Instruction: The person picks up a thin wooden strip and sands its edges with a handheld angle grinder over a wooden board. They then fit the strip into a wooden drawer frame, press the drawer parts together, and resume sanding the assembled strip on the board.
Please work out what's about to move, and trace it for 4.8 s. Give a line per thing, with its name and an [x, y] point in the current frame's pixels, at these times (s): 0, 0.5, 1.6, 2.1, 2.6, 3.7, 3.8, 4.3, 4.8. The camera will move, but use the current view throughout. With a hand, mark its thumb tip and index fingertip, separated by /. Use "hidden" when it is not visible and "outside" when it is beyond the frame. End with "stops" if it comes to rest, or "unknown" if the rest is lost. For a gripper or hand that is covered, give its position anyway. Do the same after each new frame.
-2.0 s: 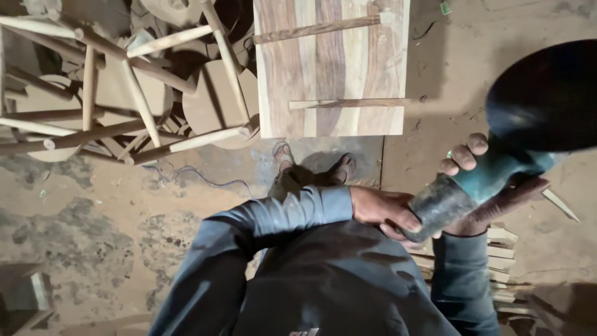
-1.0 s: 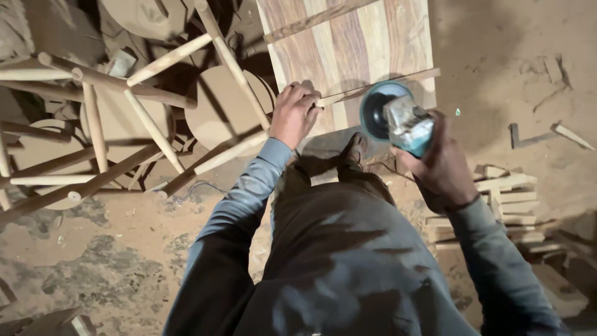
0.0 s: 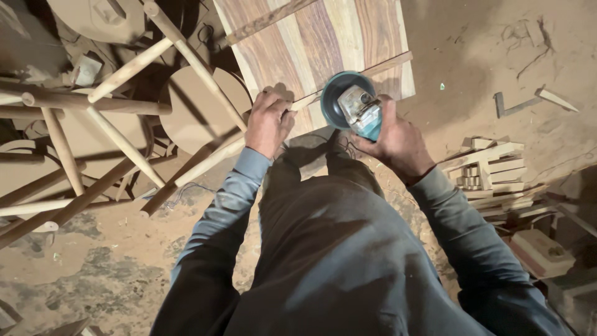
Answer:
teal angle grinder: [366, 118] [394, 104] [352, 117] [400, 105] [434, 95] [490, 141] [484, 139] [373, 124] [346, 122]
wooden strip with pale tip: [315, 97] [342, 85] [303, 103] [348, 83] [355, 83] [351, 85] [349, 88] [312, 105] [344, 82]
left hand: [292, 114]/[291, 105] [296, 111]/[294, 102] [291, 112]/[289, 103] [291, 114]/[289, 106] [293, 116]/[290, 107] [325, 101]/[320, 76] [318, 107]/[309, 79] [284, 125]/[281, 107] [279, 128]/[278, 120]
right hand: [352, 138]/[381, 97] [376, 121]/[404, 78] [339, 138]/[368, 90] [387, 124]/[415, 80] [420, 112]/[448, 79] [469, 150]/[501, 127] [465, 149]/[498, 125] [361, 145]/[385, 99] [338, 144]/[359, 99]

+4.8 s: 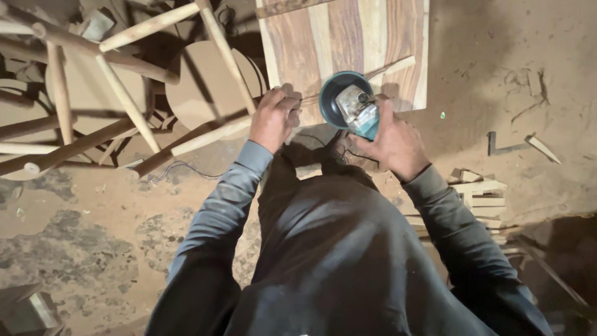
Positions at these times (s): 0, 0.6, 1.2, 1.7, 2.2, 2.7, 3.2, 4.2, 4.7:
teal angle grinder: [364, 118] [405, 102] [424, 91] [380, 112] [449, 90] [505, 139] [477, 150] [451, 145] [363, 106]
wooden strip with pale tip: [375, 74] [348, 86] [349, 84] [331, 93] [355, 82] [351, 83] [356, 86] [345, 77] [312, 83]
left hand: [297, 112]/[297, 104] [296, 113]/[299, 102] [299, 111]/[299, 102] [295, 114]/[297, 106] [295, 114]/[299, 103] [304, 110]/[305, 103] [304, 111]/[309, 97] [295, 104]/[296, 75] [294, 93]/[293, 77]
right hand: [352, 137]/[380, 98] [391, 120]/[418, 82] [406, 109]/[439, 69] [370, 131]/[399, 91] [430, 104]/[467, 66] [498, 134]/[520, 124] [473, 149]/[483, 138] [434, 150]/[463, 132] [346, 123]/[377, 85]

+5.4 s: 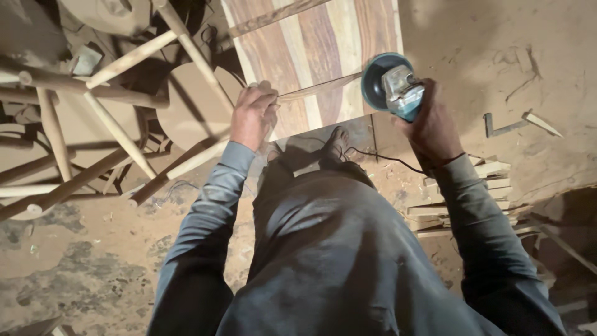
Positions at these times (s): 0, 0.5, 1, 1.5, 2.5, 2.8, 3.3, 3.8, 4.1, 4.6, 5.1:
teal angle grinder: [406, 99] [483, 124] [471, 163] [380, 121] [425, 88] [462, 102] [440, 150] [437, 146] [374, 125] [349, 116] [403, 107]
wooden strip with pale tip: [328, 86] [343, 93] [352, 71] [327, 80] [333, 85] [320, 30] [311, 16] stops
brown wooden strip: [283, 13] [283, 13] [283, 13] [283, 13] [283, 13] [283, 13] outside [343, 83] [325, 88] [363, 80] [332, 91]
left hand: [277, 106]/[278, 93] [316, 118]/[326, 104] [336, 84]/[345, 60] [282, 113]/[282, 97] [277, 118]/[277, 105] [269, 67]/[269, 48] [246, 27]/outside [293, 103]/[293, 94] [286, 109]/[286, 95] [286, 111]/[286, 101] [288, 107]/[289, 96]
right hand: [389, 111]/[416, 74] [458, 123]/[499, 105] [453, 164]/[484, 153] [368, 140]/[393, 101] [404, 100]/[436, 61] [435, 105]/[476, 81] [419, 153]/[453, 134] [415, 156]/[450, 130] [356, 141]/[384, 105] [340, 135]/[366, 98] [388, 122]/[415, 89]

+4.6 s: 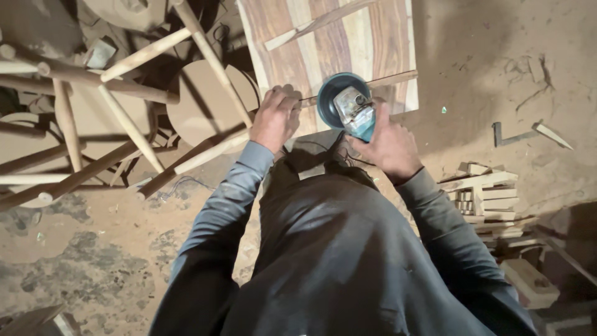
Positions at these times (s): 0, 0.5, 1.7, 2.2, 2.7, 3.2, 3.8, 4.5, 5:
teal angle grinder: [360, 119] [415, 113] [409, 115] [474, 117] [480, 167] [470, 159] [357, 120] [392, 116] [431, 113]
brown wooden strip: [375, 83] [345, 93] [347, 99] [349, 96] [352, 104] [347, 89] [367, 84] [342, 97] [346, 95]
left hand: [297, 111]/[298, 101] [300, 107]/[302, 96] [295, 111]/[301, 96] [297, 113]/[300, 100] [366, 102]/[379, 103] [322, 115]/[318, 82] [293, 113]/[293, 101] stops
right hand: [350, 137]/[378, 102] [400, 126]/[428, 94] [394, 131]/[422, 93] [448, 125]/[494, 96] [459, 166]/[498, 154] [450, 166]/[487, 148] [343, 136]/[374, 100] [376, 132]/[406, 94] [418, 130]/[445, 101]

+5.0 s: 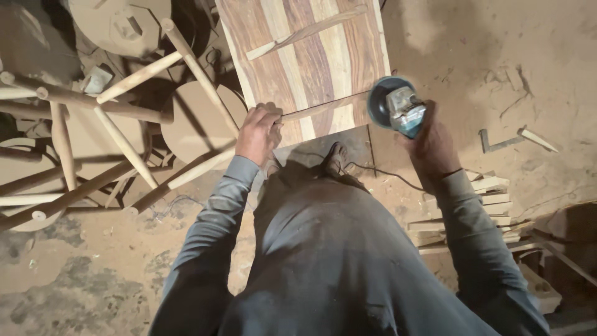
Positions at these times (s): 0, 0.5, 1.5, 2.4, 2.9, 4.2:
teal angle grinder: [409, 117] [352, 128] [381, 121] [476, 163] [455, 169] [409, 115]
brown wooden strip: [331, 105] [306, 112] [325, 105] [353, 103] [337, 105] [329, 110]
left hand: [280, 123]/[281, 114] [278, 124]/[280, 116] [280, 124]/[281, 115] [337, 120]/[362, 115] [319, 126]/[316, 101] [283, 137]/[285, 124]
right hand: [398, 133]/[420, 105] [340, 145]/[364, 108] [370, 136]/[391, 105] [455, 159]/[489, 148] [437, 173]/[471, 160] [396, 128]/[419, 94]

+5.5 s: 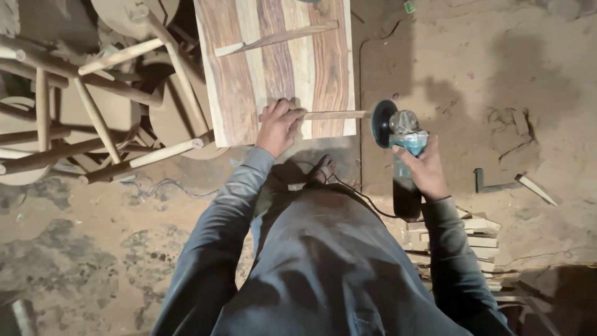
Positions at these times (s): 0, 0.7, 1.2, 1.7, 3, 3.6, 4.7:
teal angle grinder: [407, 147] [408, 144] [424, 157] [407, 153] [377, 150] [390, 172] [345, 162]
brown wooden strip: [317, 116] [318, 115] [316, 122] [310, 122] [299, 129] [301, 127] [297, 134]
left hand: [300, 119]/[308, 107] [300, 119]/[308, 107] [301, 124]/[303, 119] [265, 129]/[265, 116] [260, 140]/[255, 133] [258, 149]/[248, 129] [252, 145]/[255, 123]
right hand: [393, 141]/[410, 128] [394, 134]/[409, 120] [410, 155]/[425, 139] [390, 162]/[411, 141] [363, 161]/[386, 137] [368, 174]/[404, 156] [332, 177]/[358, 145]

